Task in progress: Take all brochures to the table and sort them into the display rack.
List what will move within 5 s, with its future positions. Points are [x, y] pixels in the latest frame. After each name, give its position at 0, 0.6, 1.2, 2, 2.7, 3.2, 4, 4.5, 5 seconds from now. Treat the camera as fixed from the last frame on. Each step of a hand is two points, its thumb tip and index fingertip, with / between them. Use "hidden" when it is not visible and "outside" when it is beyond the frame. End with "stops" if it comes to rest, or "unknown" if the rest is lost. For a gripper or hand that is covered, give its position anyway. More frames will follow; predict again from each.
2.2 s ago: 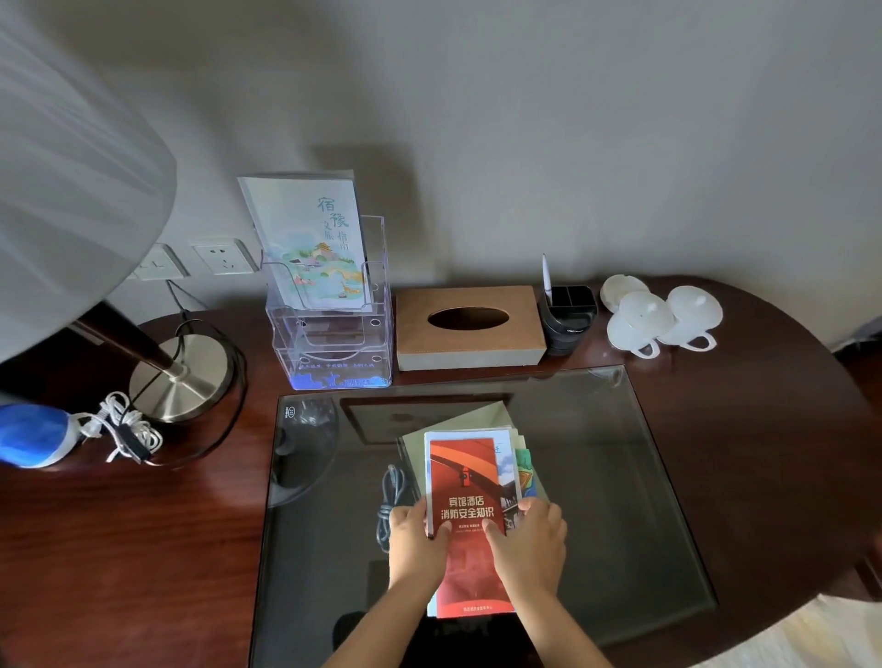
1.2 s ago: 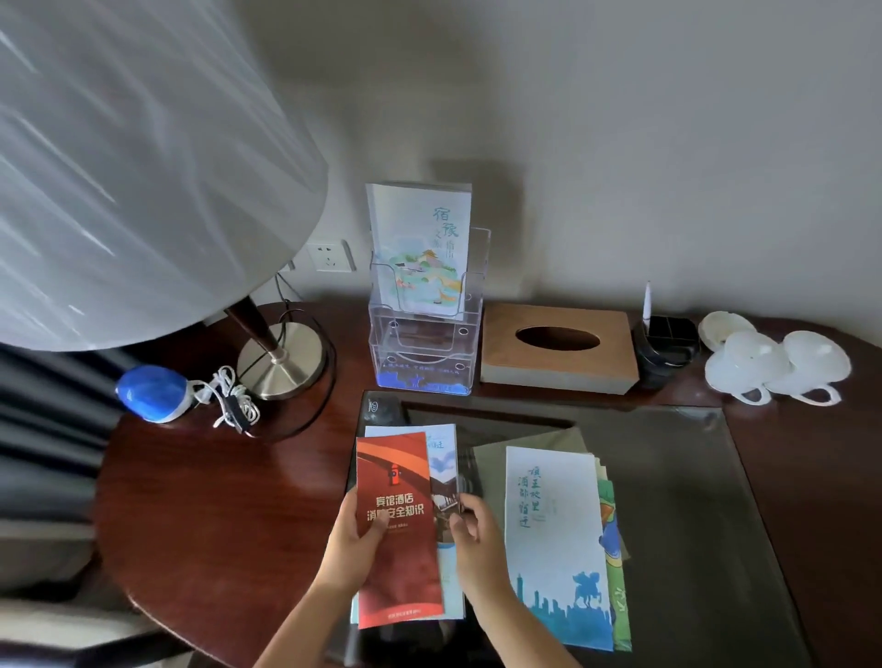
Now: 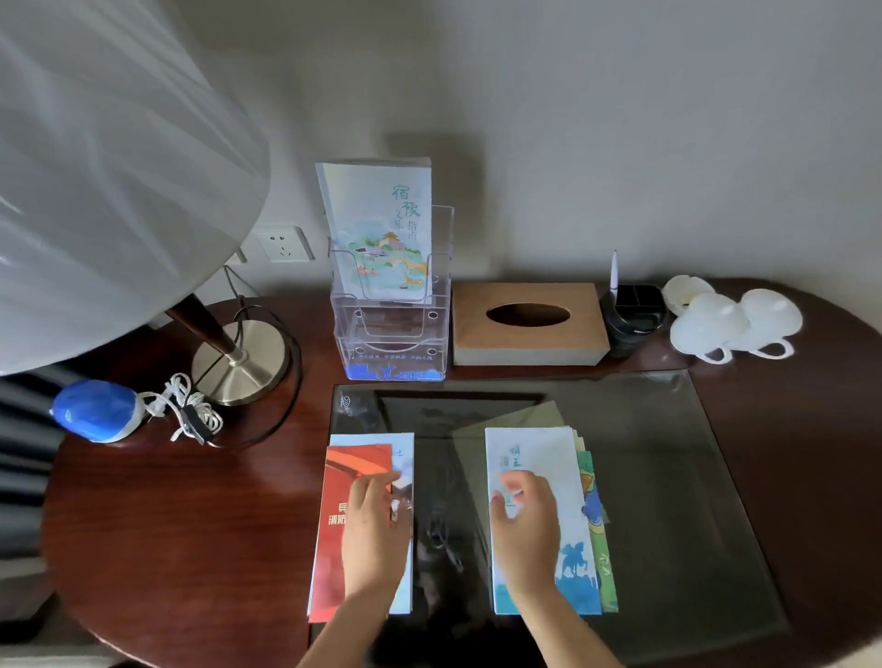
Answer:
red fire-safety brochure: [345, 532] [345, 532] [345, 532] [345, 532] [345, 532] [345, 532] [359, 531] [235, 501] [329, 519]
light blue brochure with building photo: [378, 521] [378, 521] [378, 521] [378, 521] [378, 521] [378, 521] [378, 521] [378, 521] [406, 496]
white and teal skyline brochure bunched with a green leaflet: [544, 518] [532, 509] [687, 518] [684, 511] stops
brochures with landscape photo cover: hidden hidden [548, 516] [543, 515] [547, 504] [565, 506] [444, 518] [385, 526] [379, 519]
left hand: [402, 503]/[399, 473] [515, 503]/[504, 497] [524, 511]/[499, 483] [504, 515]/[490, 488] [518, 515]/[519, 488] [527, 526]/[531, 497] [349, 533]/[317, 515] [202, 507]/[195, 501] [306, 512]/[295, 507]
right hand: [492, 488]/[502, 478] [574, 524]/[584, 521] [727, 530]/[748, 517] [561, 529]/[574, 498] [551, 520]/[566, 490] [558, 521]/[571, 493] [451, 509]/[460, 489] [394, 517]/[405, 495] [364, 497]/[384, 489]

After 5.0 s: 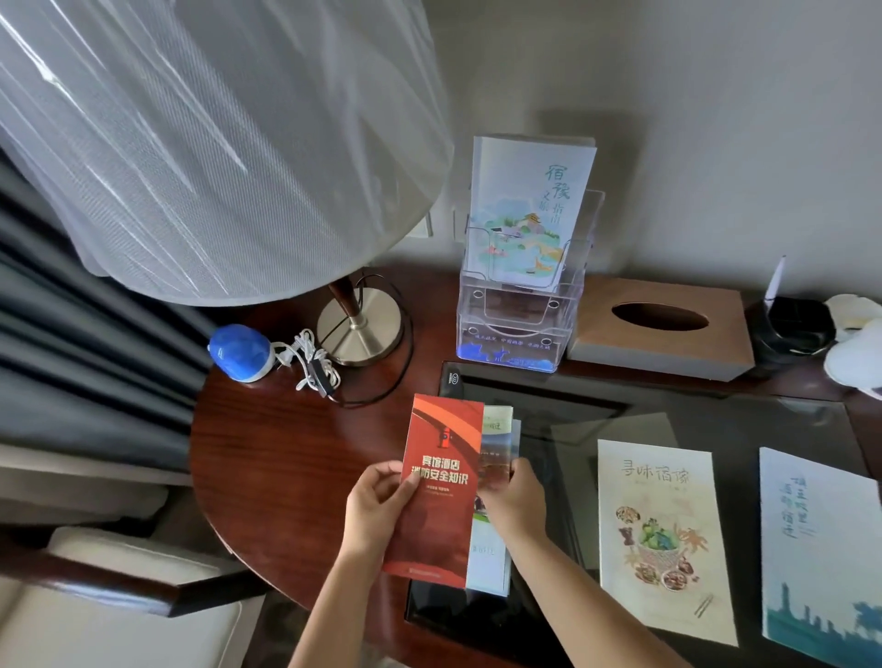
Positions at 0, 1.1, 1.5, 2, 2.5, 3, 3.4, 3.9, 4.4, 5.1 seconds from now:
red fire-safety brochure: [437, 489] [500, 499] stops
light blue brochure with building photo: [507, 482] [526, 505] [526, 505] [526, 505] [526, 505] [526, 505] [526, 505] [526, 505] hidden hidden
white and teal skyline brochure bunched with a green leaflet: [823, 556] [820, 560] [834, 557] [698, 547] [650, 538] [693, 519] [679, 528] [678, 520] [609, 303] [522, 218]
cream brochure with food illustrations: [664, 537] [664, 537] [664, 537] [639, 533] [662, 524] [687, 514] [710, 506] hidden hidden hidden
left hand: [418, 478]/[408, 471] [653, 541]/[597, 504] [663, 549]/[595, 512] [598, 496]/[606, 522] [635, 525]/[594, 508] [671, 526]/[657, 499] [642, 543]/[638, 493] [644, 520]/[622, 489] [552, 310]/[548, 299] [475, 227]/[471, 219]
right hand: [472, 474]/[491, 471] [849, 608]/outside [852, 603]/[877, 622] [734, 593]/[756, 567] [673, 581]/[714, 557] [693, 556]/[734, 523] [684, 556]/[700, 521] [694, 551]/[695, 539] [627, 331]/[636, 316] [542, 236]/[553, 217]

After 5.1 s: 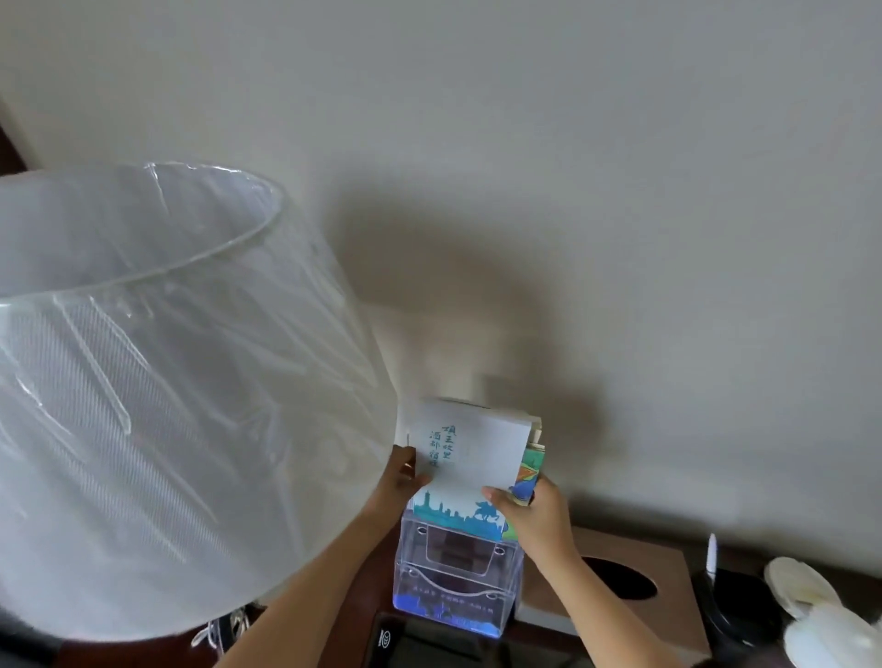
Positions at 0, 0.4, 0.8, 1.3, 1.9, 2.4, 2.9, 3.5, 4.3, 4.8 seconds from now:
white and teal skyline brochure bunched with a green leaflet: [467, 468] [459, 492] [460, 504] [460, 493] stops
left hand: [421, 476]/[418, 463] [423, 499]/[417, 491] [419, 501]/[413, 490] [354, 573]/[357, 559] outside outside outside outside outside outside
right hand: [485, 492]/[495, 475] [480, 509]/[507, 491] [490, 513]/[519, 502] [525, 573]/[539, 558] outside outside outside outside outside outside

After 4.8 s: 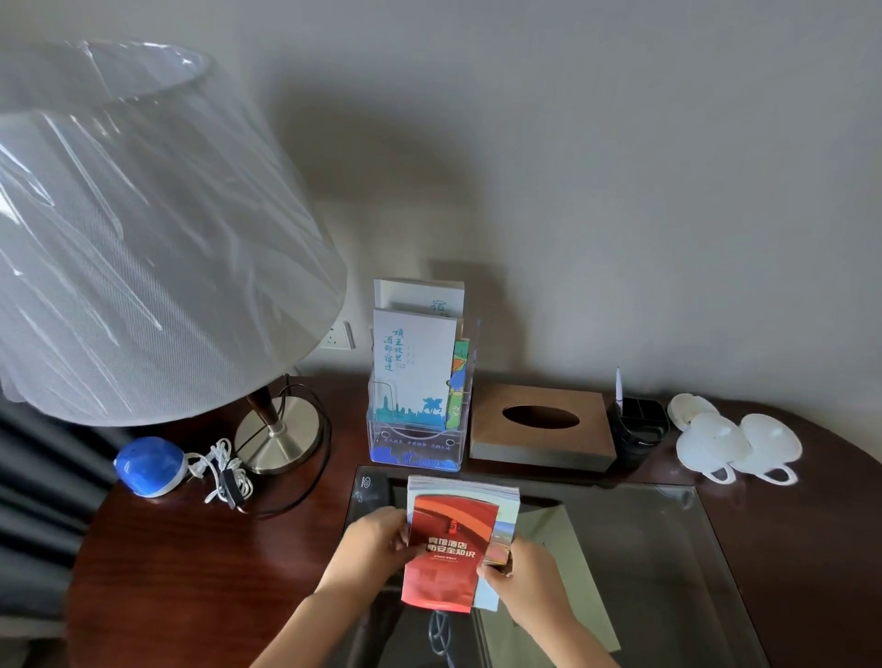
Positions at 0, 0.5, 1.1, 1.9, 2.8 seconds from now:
red fire-safety brochure: [448, 552] [416, 366] [401, 377] [396, 410] [400, 412]
brochures with landscape photo cover: [463, 540] [430, 358] [415, 368] [409, 403] [414, 405]
left hand: [422, 548]/[418, 532] [381, 365]/[379, 355] [368, 368]/[369, 363] [371, 410]/[371, 398] [370, 417]/[380, 411]
right hand: [480, 562]/[485, 560] [446, 381]/[455, 375] [428, 382]/[434, 377] [424, 411]/[432, 408] [465, 424]/[467, 429]

